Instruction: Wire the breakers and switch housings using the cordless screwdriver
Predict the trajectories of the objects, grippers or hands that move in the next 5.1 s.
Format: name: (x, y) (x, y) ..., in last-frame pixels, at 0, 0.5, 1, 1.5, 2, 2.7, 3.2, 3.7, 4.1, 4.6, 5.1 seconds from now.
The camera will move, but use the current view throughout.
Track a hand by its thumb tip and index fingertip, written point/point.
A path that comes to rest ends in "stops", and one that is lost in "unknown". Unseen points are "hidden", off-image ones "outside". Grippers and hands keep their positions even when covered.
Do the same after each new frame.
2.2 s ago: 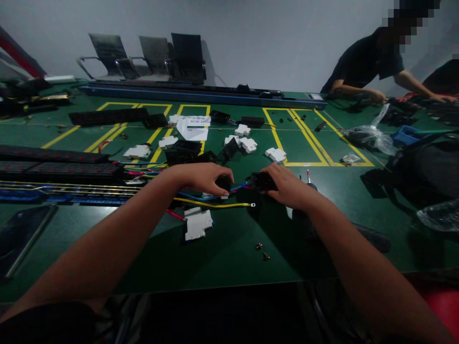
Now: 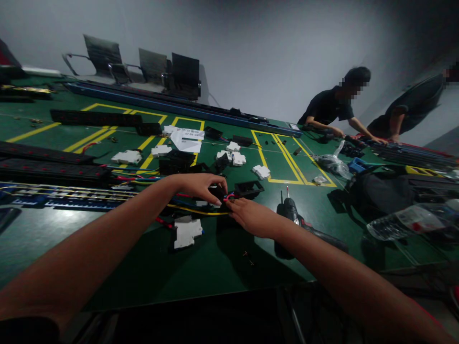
black open switch housing: (249, 189) (247, 197) (249, 195) (255, 189) (251, 192) (252, 194) (248, 194) (245, 197) stops
left hand: (218, 204)/(225, 194) (229, 196)/(224, 195) (227, 198)/(224, 197) (227, 194)/(226, 193) (226, 193)/(226, 192) (228, 190)/(225, 189) (227, 190)/(224, 189) (227, 195)/(226, 194) stops
right hand: (231, 215)/(225, 206) (252, 204)/(242, 190) (254, 203)/(248, 190) (258, 198)/(252, 184) (252, 201)/(249, 188) (251, 202)/(249, 189) (246, 203)/(246, 191) (245, 204)/(245, 194) (248, 204)/(243, 193) (247, 206)/(240, 192) (249, 205)/(241, 182)

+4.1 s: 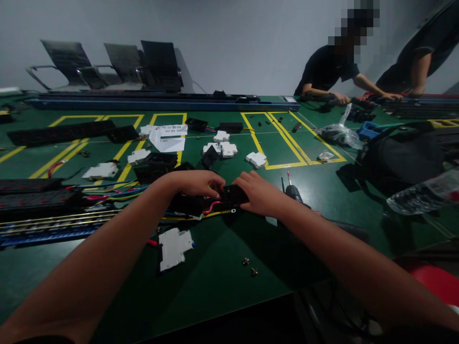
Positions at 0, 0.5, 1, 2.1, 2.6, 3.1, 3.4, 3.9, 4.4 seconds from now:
black cordless screwdriver: (306, 210) (306, 210) (306, 210) (303, 222) (342, 234) (343, 231) (344, 228) (339, 222) (335, 215)
small brass screw: (246, 261) (246, 261) (246, 261) hidden (218, 178) stops
left hand: (216, 198)/(221, 197) (216, 198)/(216, 199) (216, 195)/(216, 197) (255, 263)/(253, 260) (215, 178)/(218, 174) (217, 179)/(219, 175) stops
right hand: (242, 202)/(235, 190) (241, 205)/(232, 190) (242, 204)/(229, 179) (328, 238)/(320, 213) (316, 243)/(311, 226) unknown

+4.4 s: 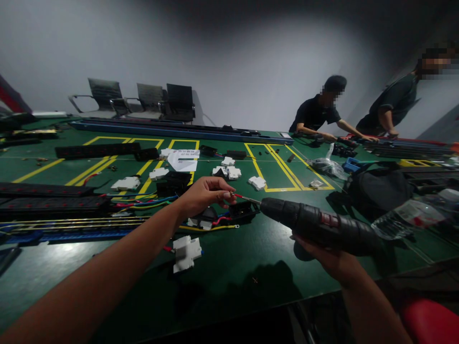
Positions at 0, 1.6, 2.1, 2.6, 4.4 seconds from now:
black cordless screwdriver: (318, 226) hidden hidden (301, 190) (269, 190)
small brass screw: (232, 194) hidden hidden (232, 192) (208, 189)
left hand: (233, 195)/(232, 193) (235, 215)/(231, 206) (236, 216)/(230, 208) (224, 212)/(222, 213) (217, 212)/(220, 214)

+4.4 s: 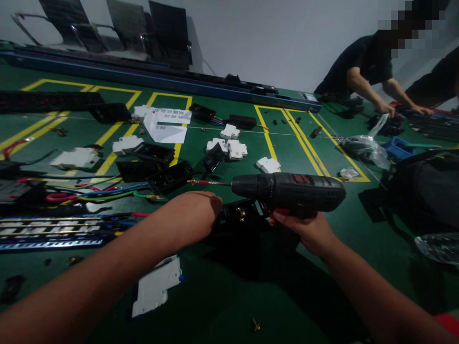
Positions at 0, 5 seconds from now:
left hand: (207, 217)/(212, 219) (226, 232)/(226, 209)

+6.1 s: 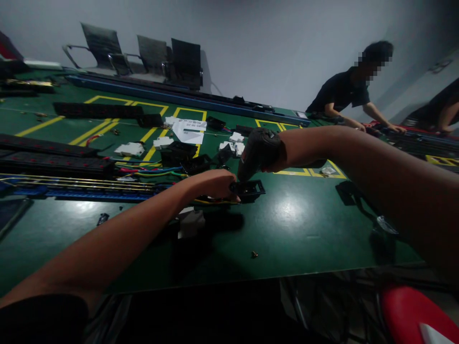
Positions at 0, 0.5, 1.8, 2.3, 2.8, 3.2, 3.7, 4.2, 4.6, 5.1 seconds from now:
black cordless screwdriver: hidden (269, 155) hidden (289, 224) (296, 221) stops

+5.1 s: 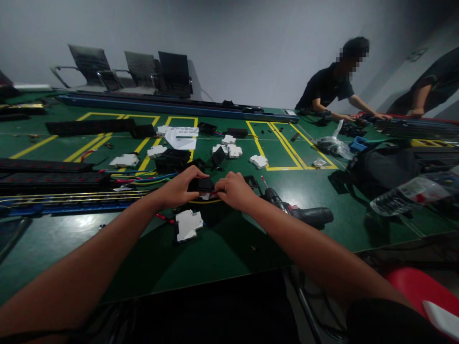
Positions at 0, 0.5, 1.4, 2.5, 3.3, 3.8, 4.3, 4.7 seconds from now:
black open switch housing: (249, 183) (249, 183) (234, 180) stops
yellow wire with ring terminal: (215, 201) (215, 201) (215, 201) hidden hidden hidden (220, 189) (220, 189)
left hand: (198, 193)/(206, 179) (200, 191)/(208, 178) (220, 192)/(220, 184) (218, 190)/(222, 186) (214, 194)/(218, 190) stops
right hand: (218, 193)/(216, 194) (218, 192)/(214, 191) (242, 187)/(231, 170) (245, 188)/(234, 177) stops

